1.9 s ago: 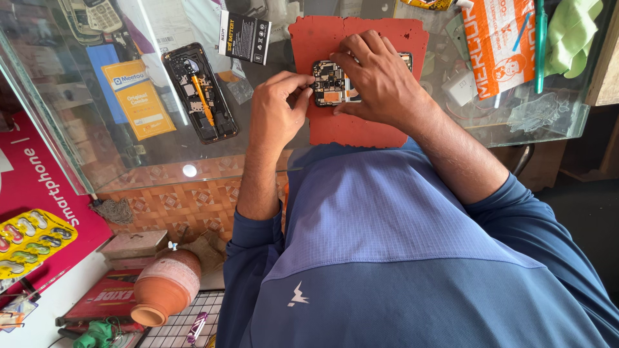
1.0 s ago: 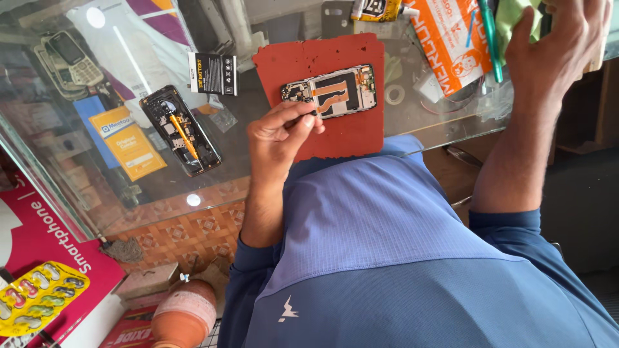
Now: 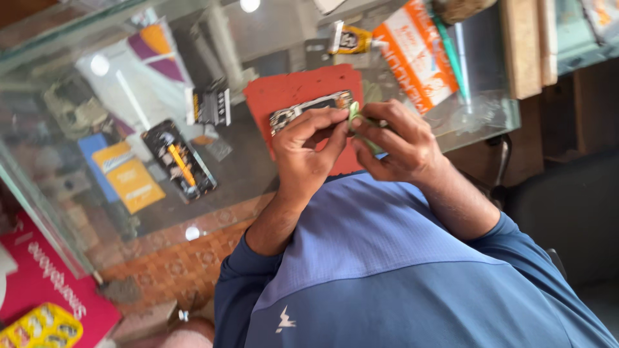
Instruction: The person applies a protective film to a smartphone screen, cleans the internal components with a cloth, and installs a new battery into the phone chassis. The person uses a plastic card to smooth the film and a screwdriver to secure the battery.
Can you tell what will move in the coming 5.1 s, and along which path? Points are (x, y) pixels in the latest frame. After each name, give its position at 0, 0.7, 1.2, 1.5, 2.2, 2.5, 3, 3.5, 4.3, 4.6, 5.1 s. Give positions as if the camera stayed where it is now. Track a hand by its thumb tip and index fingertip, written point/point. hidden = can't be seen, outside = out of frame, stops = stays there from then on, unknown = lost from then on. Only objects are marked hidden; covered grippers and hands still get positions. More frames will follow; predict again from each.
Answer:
light green cleaning cloth: (362, 126) (415, 131) (416, 137) (430, 148) (444, 127) (433, 127) (436, 139) (425, 161) (412, 159) (414, 159) (440, 140)
tiny black phone component: (349, 117) (375, 117) (395, 117) (409, 117) hidden hidden hidden hidden hidden hidden hidden
left hand: (347, 125)/(346, 108) (402, 117)/(411, 103) (395, 123)/(406, 104) (398, 125)/(405, 109) (397, 113)/(409, 99) (386, 125)/(400, 111) (386, 137)/(394, 121) (383, 170)/(385, 153) (378, 167)/(377, 154) (378, 162)/(377, 148) (392, 142)/(395, 130)
right hand: (358, 134)/(358, 125) (412, 112)/(416, 108) (415, 109)/(419, 108) (448, 105)/(434, 110) (422, 121)/(444, 108) (429, 133)/(436, 124) (419, 137)/(434, 120) (406, 152)/(409, 144) (391, 154)/(400, 144) (395, 156)/(399, 141) (425, 138)/(435, 123)

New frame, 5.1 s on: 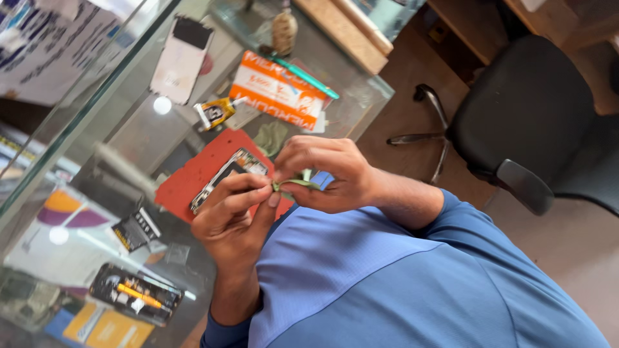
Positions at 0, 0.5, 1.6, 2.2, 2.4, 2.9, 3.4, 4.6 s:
light green cleaning cloth: (296, 183) (309, 169) (285, 217) (283, 218) (284, 218) (284, 220) stops
tiny black phone component: hidden (266, 183) (264, 227) stops
left hand: (278, 196)/(267, 189) (268, 189)/(259, 184) (272, 233)/(255, 231) (274, 234)/(258, 233) stops
right hand: (283, 188)/(279, 175) (288, 173)/(300, 162) (267, 215)/(263, 209) (267, 215)/(265, 211) (268, 214)/(262, 215) (265, 217)/(267, 210) (264, 213)/(265, 209) (265, 219)/(266, 214)

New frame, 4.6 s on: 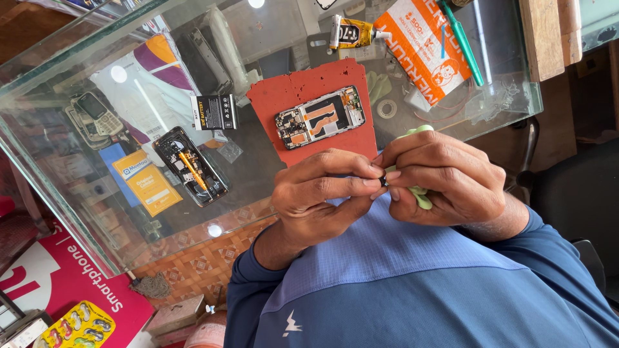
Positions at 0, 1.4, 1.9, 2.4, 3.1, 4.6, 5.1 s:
light green cleaning cloth: (419, 189) (419, 187) (555, 74) (475, 56) (471, 64) stops
tiny black phone component: (384, 180) (381, 177) (321, 149) (285, 133) stops
left hand: (377, 189)/(374, 184) (377, 188)/(370, 180) (376, 325)/(381, 316) (282, 139)/(278, 130) stops
right hand: (386, 171)/(394, 167) (385, 163)/(392, 161) (548, 69)/(540, 61) (472, 44)/(463, 37) (303, 136)/(306, 128) (292, 146)/(290, 135) (297, 147)/(284, 131)

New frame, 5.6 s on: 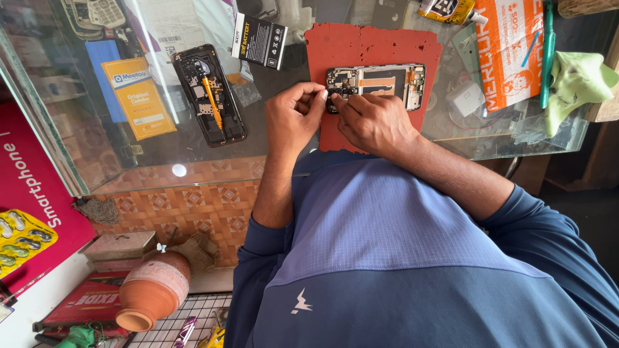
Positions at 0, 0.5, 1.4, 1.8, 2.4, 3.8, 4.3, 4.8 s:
right hand: (342, 116)/(335, 98) (341, 114)/(336, 99) (342, 103)/(343, 95) (340, 82)/(350, 70) (338, 90)/(348, 75) (394, 94)/(405, 103) stops

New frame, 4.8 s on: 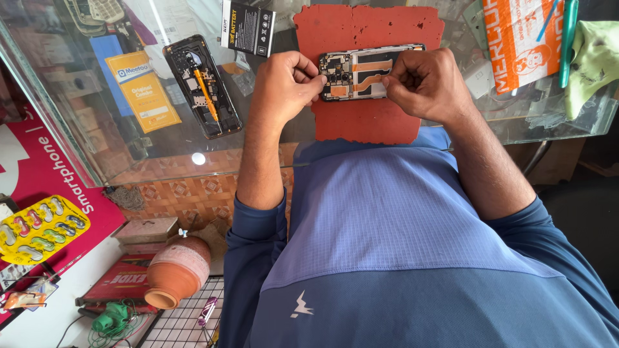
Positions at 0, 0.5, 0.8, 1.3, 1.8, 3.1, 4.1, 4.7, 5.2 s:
left hand: (323, 77)/(316, 76) (325, 77)/(312, 76) (325, 75)/(313, 75) (325, 77)/(317, 77) (324, 77)/(316, 77) (397, 85)/(392, 49) (394, 85)/(389, 53) (391, 79)/(401, 38) (389, 80)/(393, 37)
right hand: (389, 81)/(401, 89) (388, 81)/(402, 88) (388, 81)/(402, 89) (390, 82)/(403, 89) (397, 75)/(407, 83) (414, 44)/(423, 41) (412, 46)/(425, 42) (426, 38)/(422, 32) (410, 68)/(406, 44)

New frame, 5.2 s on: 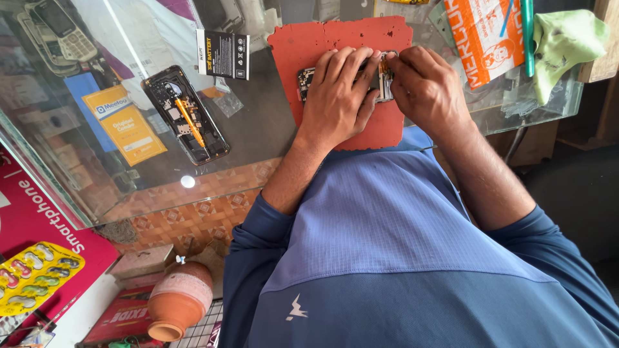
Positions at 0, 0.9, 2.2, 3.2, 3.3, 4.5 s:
black phone battery with yellow lettering: (223, 54) (223, 54) (226, 57) (374, 92) (370, 92) (383, 71)
left hand: (377, 91)/(376, 51) (379, 89)/(378, 51) (247, 65)/(188, 40) (353, 105)/(350, 71) (347, 99)/(351, 77) (345, 97)/(343, 70)
right hand: (396, 78)/(389, 56) (397, 78)/(391, 61) (430, 55)/(422, 49) (363, 107)/(368, 53) (354, 118)/(363, 57) (393, 90)/(386, 54)

